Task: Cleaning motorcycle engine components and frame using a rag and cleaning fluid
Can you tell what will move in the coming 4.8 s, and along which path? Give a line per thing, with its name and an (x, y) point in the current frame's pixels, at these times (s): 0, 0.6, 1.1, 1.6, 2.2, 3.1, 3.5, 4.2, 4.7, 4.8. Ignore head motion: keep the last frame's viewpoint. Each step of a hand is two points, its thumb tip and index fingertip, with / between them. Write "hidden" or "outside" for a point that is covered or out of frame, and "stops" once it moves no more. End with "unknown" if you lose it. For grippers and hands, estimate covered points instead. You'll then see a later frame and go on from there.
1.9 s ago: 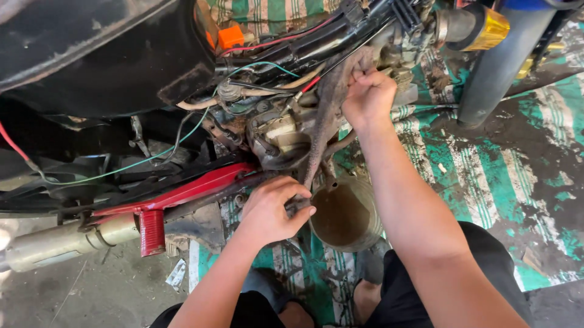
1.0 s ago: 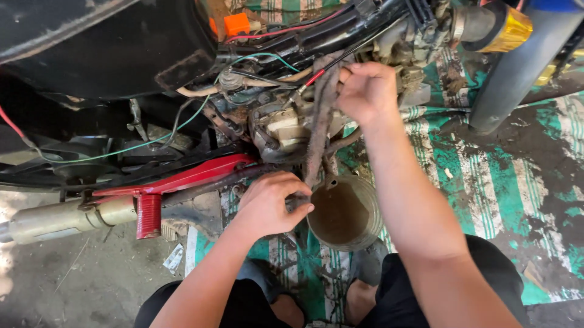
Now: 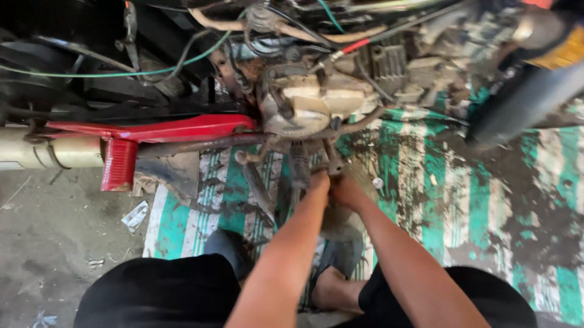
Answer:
dirty grey-brown rag: (332, 182) (330, 191) (329, 199) (335, 198) hidden hidden hidden hidden (340, 193) (344, 186)
left hand: (329, 178)/(320, 184) (322, 186)/(318, 181) (316, 186)/(313, 182) (328, 197)/(323, 193) (320, 195)/(315, 190) (303, 184)/(306, 187) (306, 182)/(306, 183) (326, 194)/(319, 192) (333, 183)/(330, 187) (330, 182)/(330, 184)
right hand: (331, 193)/(329, 186) (320, 193)/(332, 194) (319, 198)/(326, 201) (335, 198)/(328, 195) (320, 199)/(331, 195) (310, 201)/(310, 194) (302, 186)/(305, 188) (333, 200)/(329, 189) (347, 203)/(343, 189) (350, 182)/(351, 174)

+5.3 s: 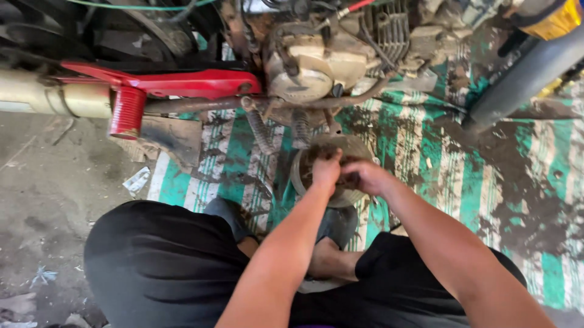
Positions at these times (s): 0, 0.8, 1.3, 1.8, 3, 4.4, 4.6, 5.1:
dirty grey-brown rag: (345, 173) (338, 172) (337, 172) (343, 185) (259, 189) (170, 65) (145, 65) (162, 64)
left hand: (341, 147)/(335, 152) (340, 142)/(338, 145) (338, 144)/(333, 150) (341, 163)/(340, 168) (239, 200)/(242, 178) (196, 185)/(214, 167) (201, 206)/(221, 175) (197, 202)/(208, 173)
right hand: (339, 176)/(330, 163) (326, 181)/(329, 177) (327, 179)/(330, 179) (335, 200)/(338, 186) (284, 201)/(280, 185) (189, 78)/(170, 63) (147, 71)/(144, 76) (182, 69)/(170, 76)

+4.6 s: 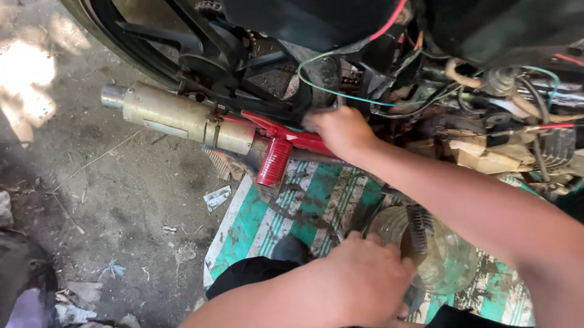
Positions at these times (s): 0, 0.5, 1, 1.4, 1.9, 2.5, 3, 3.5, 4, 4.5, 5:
dirty grey-brown rag: (313, 119) (329, 122) (243, 101) (260, 104) (339, 123) (308, 118) (261, 104) (334, 125) (286, 110) (411, 165) (390, 199)
left hand: (408, 311)/(404, 268) (392, 299)/(385, 259) (390, 248)/(377, 242) (377, 265)/(389, 257) (371, 296)/(366, 252) (379, 288)/(383, 256) (381, 284)/(377, 245) (377, 279)/(369, 240) (376, 275)/(370, 241) (377, 240)/(347, 224) (404, 204)/(381, 166)
right hand: (316, 126)/(306, 126) (351, 134)/(329, 132) (251, 107)/(244, 100) (271, 106)/(263, 106) (351, 137)/(347, 140) (330, 125)/(311, 128) (274, 109)/(275, 113) (337, 128)/(325, 132) (295, 116)/(280, 118) (427, 176)/(424, 165) (425, 282)/(424, 252)

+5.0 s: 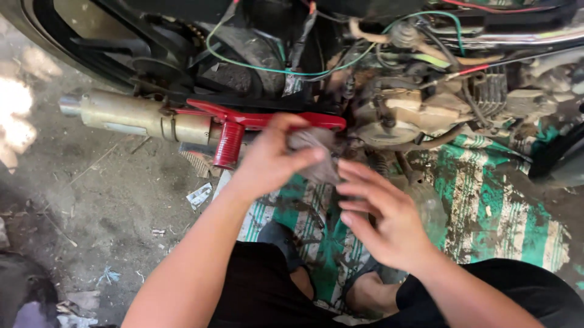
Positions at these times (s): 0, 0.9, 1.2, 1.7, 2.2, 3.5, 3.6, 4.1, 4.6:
dirty grey-brown rag: (315, 153) (327, 85) (329, 84) (340, 92) (327, 85) (338, 89) (336, 92) (321, 87) (342, 89)
left hand: (323, 153)/(306, 126) (327, 99)/(328, 102) (327, 101)/(324, 102) (339, 104)/(343, 92) (335, 98)/(328, 99) (338, 96)/(338, 88) (336, 98)/(337, 93) (321, 100)/(322, 99) (331, 89)/(331, 80)
right hand: (344, 217)/(337, 189) (451, 232)/(444, 222) (448, 245)/(444, 235) (441, 255)/(436, 244) (443, 245)/(432, 238) (439, 265)/(436, 250) (438, 263)/(435, 247) (442, 263)/(439, 248) (432, 261)/(428, 248)

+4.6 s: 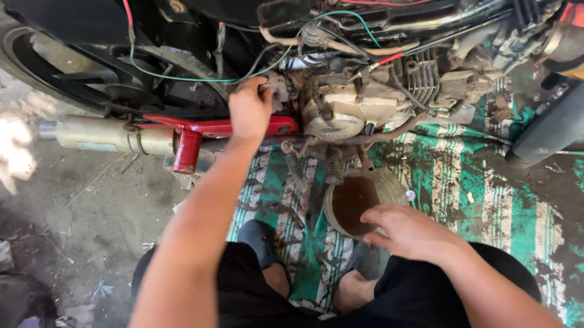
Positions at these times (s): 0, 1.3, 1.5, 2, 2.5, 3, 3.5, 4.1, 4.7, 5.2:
dirty grey-brown rag: (277, 88) (277, 90) (276, 85) (276, 76) (276, 78) (275, 93) (277, 81) (276, 84) (256, 136) (295, 209)
left hand: (267, 90)/(265, 82) (276, 99)/(265, 87) (272, 88)/(263, 86) (275, 83)/(268, 75) (273, 71)/(267, 66) (278, 95)/(268, 97) (276, 85)/(270, 76) (275, 97)/(277, 91) (252, 135)/(247, 125) (291, 215)/(297, 196)
right hand: (365, 237)/(366, 226) (362, 244)/(359, 223) (364, 241)/(361, 221) (366, 240)/(364, 220) (368, 243)/(365, 222) (366, 246)/(362, 224) (366, 244)/(363, 226) (364, 245)/(362, 226) (355, 217)/(346, 206) (277, 209)/(292, 188)

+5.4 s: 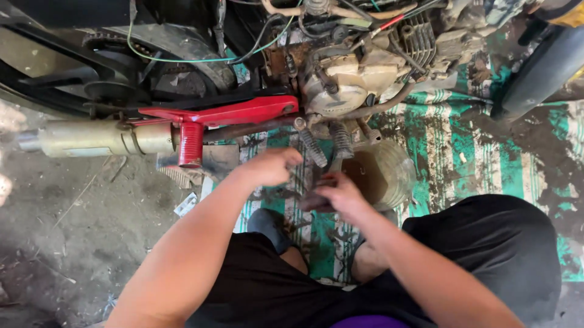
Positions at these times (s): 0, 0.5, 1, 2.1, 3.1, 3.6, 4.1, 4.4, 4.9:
dirty grey-brown rag: (316, 199) (286, 65) (285, 68) (292, 70) (288, 66) (277, 52) (277, 28) (275, 47) (322, 62)
left hand: (286, 177)/(298, 161) (268, 158)/(284, 151) (281, 157)/(283, 147) (280, 156)/(274, 145) (279, 152)/(274, 141) (283, 148)/(277, 138) (279, 147)/(274, 140) stops
right hand: (313, 190)/(319, 177) (297, 83)/(292, 56) (289, 100)/(297, 52) (294, 78)/(296, 68) (288, 88)/(298, 64) (270, 73)/(277, 37) (266, 31)/(272, 26) (289, 64)/(290, 49) (326, 71)/(339, 44)

